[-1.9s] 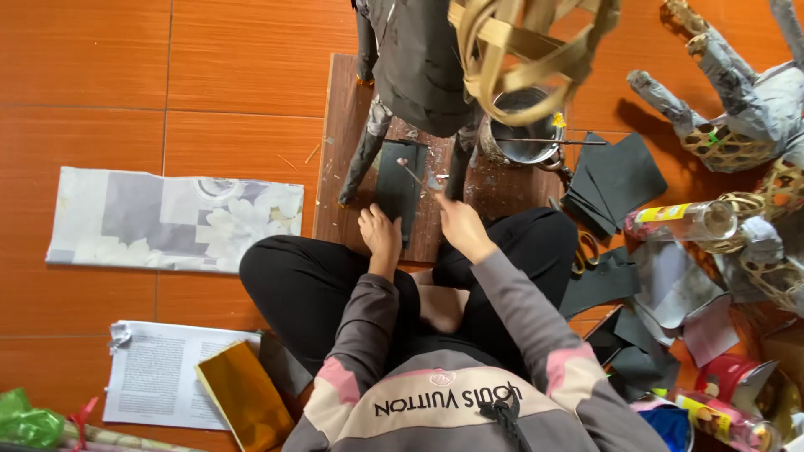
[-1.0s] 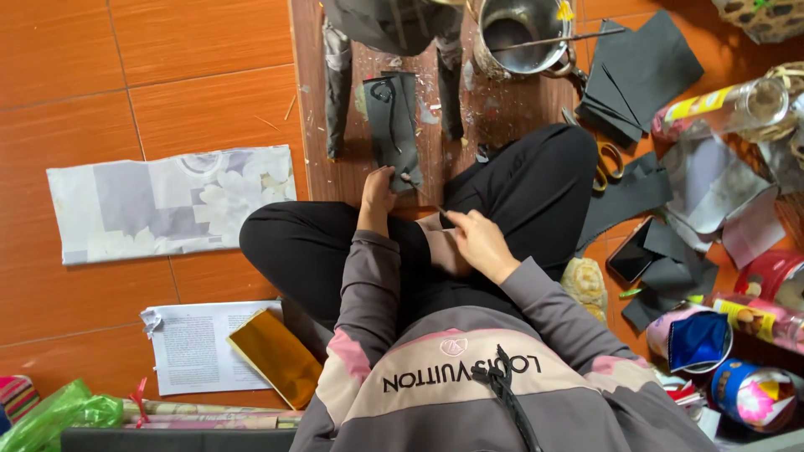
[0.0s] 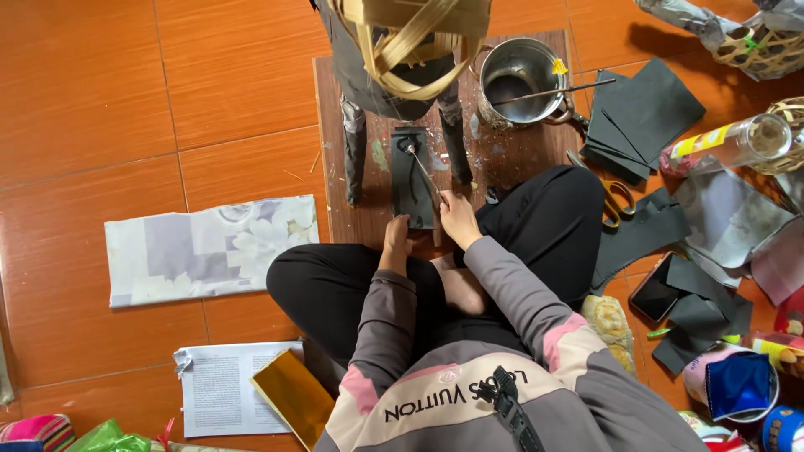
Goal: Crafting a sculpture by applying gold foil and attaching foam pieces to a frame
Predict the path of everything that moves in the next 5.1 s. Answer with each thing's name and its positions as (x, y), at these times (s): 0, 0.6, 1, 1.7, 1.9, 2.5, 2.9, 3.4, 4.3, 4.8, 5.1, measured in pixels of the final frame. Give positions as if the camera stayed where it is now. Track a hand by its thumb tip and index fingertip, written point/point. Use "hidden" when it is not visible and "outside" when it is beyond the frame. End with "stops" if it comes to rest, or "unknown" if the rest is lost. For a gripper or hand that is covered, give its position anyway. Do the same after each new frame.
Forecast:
dark gray strip with glue streak: (411, 180) (407, 179) (397, 172) (397, 218) (435, 218) (545, 257) (515, 255) stops
thin glue applicator stick: (426, 173) (435, 194) (520, 114) stops
gold foil sheet: (294, 397) (294, 397) (294, 397) (294, 397) (294, 397) (294, 397) hidden hidden (250, 427) (232, 410) (200, 377)
left hand: (411, 205)/(405, 207) (406, 206)/(396, 204) (393, 187)/(380, 169) (370, 250)/(363, 209) (389, 258)/(390, 224) (494, 267)/(508, 250) (489, 236)/(490, 226) (226, 282)/(222, 287) (274, 379)/(267, 383) (259, 379)/(259, 390) (221, 338)/(228, 341)
right hand: (442, 201)/(440, 194) (466, 219)/(457, 213) (535, 139)/(536, 130) (471, 162)/(400, 174) (512, 165)/(441, 164) (669, 258)/(621, 239) (640, 280)/(636, 284) (410, 313)/(393, 313) (374, 374)/(355, 363) (375, 372)/(357, 363) (298, 385)/(259, 341)

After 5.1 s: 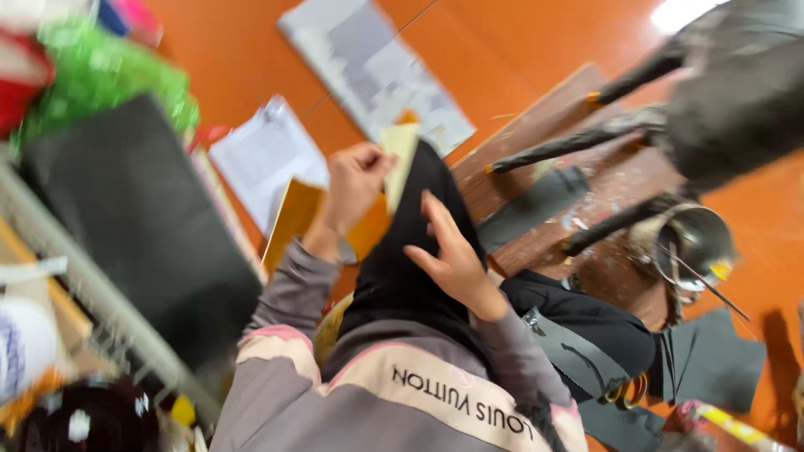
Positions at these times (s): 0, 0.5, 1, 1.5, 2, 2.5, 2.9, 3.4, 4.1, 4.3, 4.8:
bamboo animal frame covered in black paper: (735, 94) (735, 94) (735, 94) (735, 94) (735, 94) (735, 94) (735, 94) (707, 135) (722, 142) (732, 132) (712, 99)
gold foil sheet: (394, 169) (615, 247) outside outside outside outside outside outside outside outside outside
left hand: (392, 159)/(391, 166) (601, 226)/(662, 134) (744, 102)/(731, 108) outside outside outside outside outside outside outside outside
right hand: (407, 247)/(423, 195) (609, 237)/(600, 226) outside outside outside outside outside outside outside outside outside

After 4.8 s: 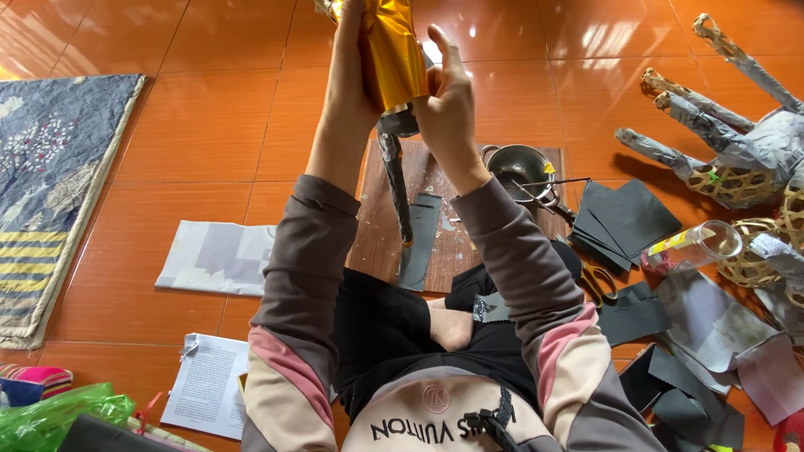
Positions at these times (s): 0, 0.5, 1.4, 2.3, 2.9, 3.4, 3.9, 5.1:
bamboo animal frame covered in black paper: (397, 119) (384, 91) (286, 111) (306, 146) (308, 143) (305, 143) (302, 143) (309, 140)
gold foil sheet: (393, 56) (363, 46) (285, 137) (348, 206) (349, 206) (343, 202) (345, 197) (348, 191)
left hand: outside/(397, 16) outside/(376, 6) (209, 125)/(274, 97) (296, 219)/(336, 174) (302, 225)/(329, 181) (304, 226)/(327, 183) (313, 225)/(326, 186) (312, 215)/(333, 171)
right hand: (409, 80)/(429, 30) (387, 101)/(416, 54) (327, 180)/(324, 183) (372, 275)/(360, 225) (367, 247)/(367, 216) (362, 224)/(367, 208) (364, 209)/(367, 203) (385, 218)/(385, 210)

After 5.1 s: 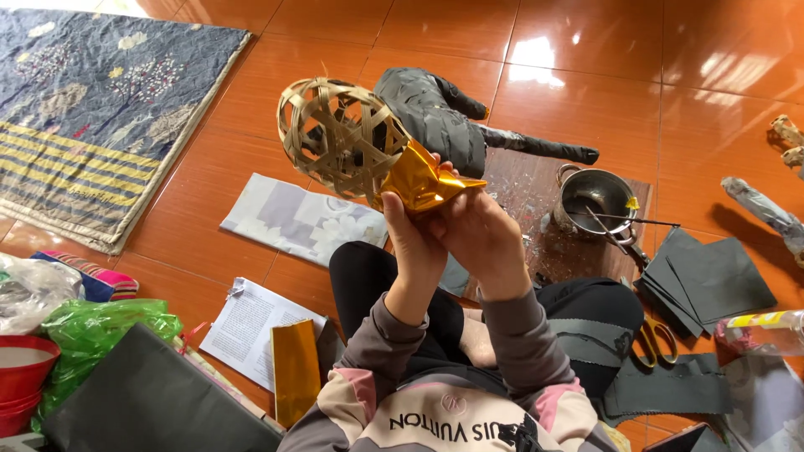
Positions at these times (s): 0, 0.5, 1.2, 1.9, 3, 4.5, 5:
bamboo animal frame covered in black paper: (404, 123) (401, 115) (407, 116) (378, 121) (391, 109) (401, 105) (393, 95)
gold foil sheet: (421, 181) (416, 172) (410, 173) (402, 171) (389, 156) (397, 155) (387, 134)
left hand: (382, 197)/(411, 157) (367, 186)/(406, 150) (364, 188)/(405, 150) (371, 177)/(397, 145) (341, 167)/(380, 140) (363, 159)/(397, 134) (346, 137)/(378, 109)
right hand: (451, 216)/(452, 208) (430, 201)/(429, 191) (418, 190)/(426, 188) (401, 196)/(415, 154) (432, 184)/(428, 157) (424, 176)/(431, 147) (419, 140)/(411, 105)

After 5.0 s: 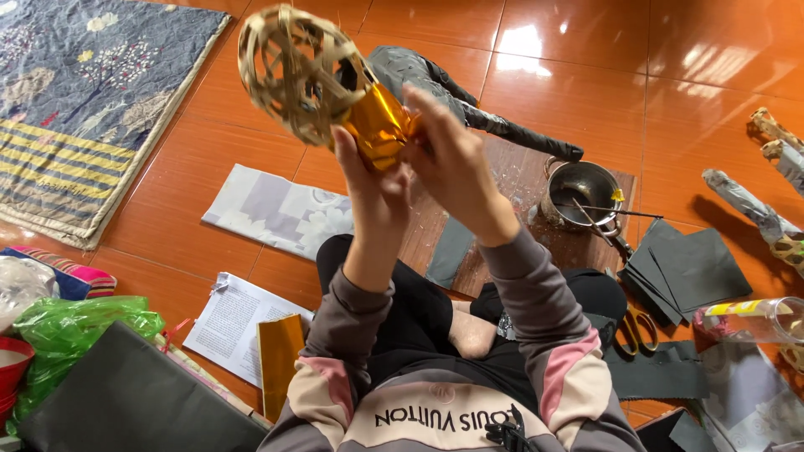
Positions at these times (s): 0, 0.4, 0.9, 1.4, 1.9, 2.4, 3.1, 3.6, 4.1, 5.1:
bamboo animal frame covered in black paper: (383, 85) (422, 63) (455, 75) (471, 64) (491, 64) (505, 67) (512, 70) (501, 67) (501, 72) (497, 72)
gold foil sheet: (377, 127) (386, 49) (437, 78) (471, 107) (498, 110) (510, 114) (515, 119) (500, 114) (504, 115) (498, 113)
left hand: (335, 129)/(367, 100) (342, 23)/(388, 17) (407, 39)/(455, 48) (456, 71)/(474, 66) (488, 77)/(494, 75) (516, 80)/(507, 87) (525, 80)/(518, 89) (499, 77)/(496, 84) (486, 87)/(482, 61) (485, 142)/(476, 147)
right hand: (411, 133)/(403, 96) (421, 112)/(419, 120) (449, 124)/(455, 129) (477, 131)/(494, 148) (516, 134)/(523, 158) (484, 154)/(483, 142) (483, 145)/(479, 151) (501, 171)/(498, 156) (497, 128)/(498, 160) (636, 33)/(620, 68)

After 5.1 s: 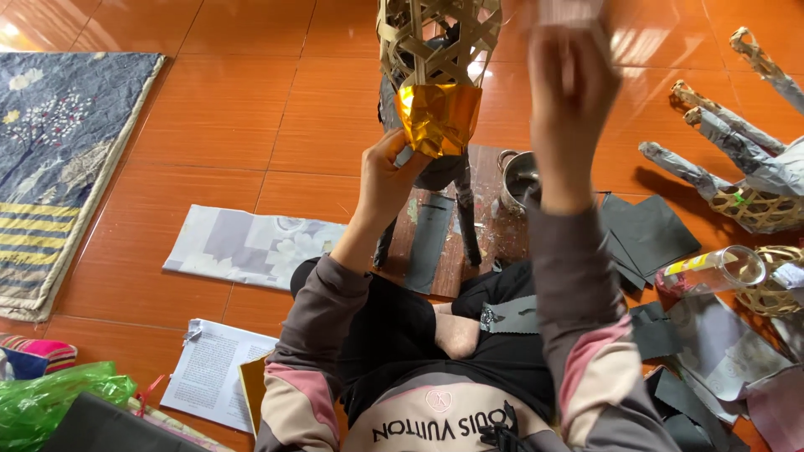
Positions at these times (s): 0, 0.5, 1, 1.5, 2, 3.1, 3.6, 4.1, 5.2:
bamboo animal frame covered in black paper: (431, 82) (426, 77) (422, 73) (431, 60) (439, 72) (445, 79) (438, 87) (432, 113) (452, 115)
left hand: (431, 147)/(425, 154) (441, 146)/(439, 161) (455, 135)/(437, 105) (441, 139)/(439, 122) (442, 140)/(437, 123) (398, 163)/(400, 145) (407, 208)/(396, 189) (408, 215)/(394, 190) (407, 211)/(401, 193)

